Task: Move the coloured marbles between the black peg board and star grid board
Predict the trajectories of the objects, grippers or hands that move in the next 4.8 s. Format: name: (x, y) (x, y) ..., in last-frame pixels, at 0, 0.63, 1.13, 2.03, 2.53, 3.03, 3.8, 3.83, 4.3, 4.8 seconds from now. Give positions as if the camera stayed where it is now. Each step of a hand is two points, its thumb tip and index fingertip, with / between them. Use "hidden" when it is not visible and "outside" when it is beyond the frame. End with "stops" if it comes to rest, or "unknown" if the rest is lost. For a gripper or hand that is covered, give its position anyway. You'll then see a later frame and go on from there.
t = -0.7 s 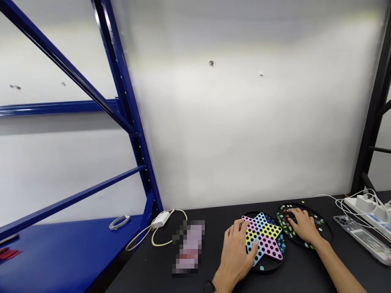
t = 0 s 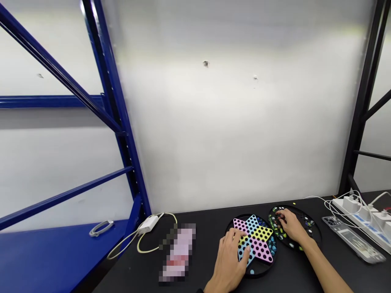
small coloured marbles: hidden hidden hidden hidden hidden hidden (295, 212) (296, 211) (301, 214) (308, 217)
right hand: (282, 220)/(276, 215) (279, 210)/(280, 211) unknown

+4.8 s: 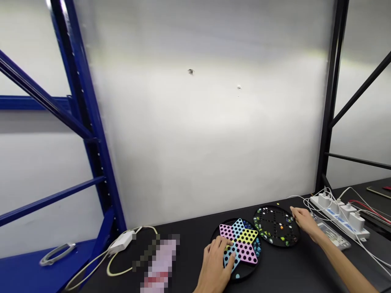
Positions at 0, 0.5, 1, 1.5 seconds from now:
right hand: (289, 209)/(296, 218) (292, 211)/(296, 222) (231, 252)/(236, 264) (231, 269)/(229, 266)

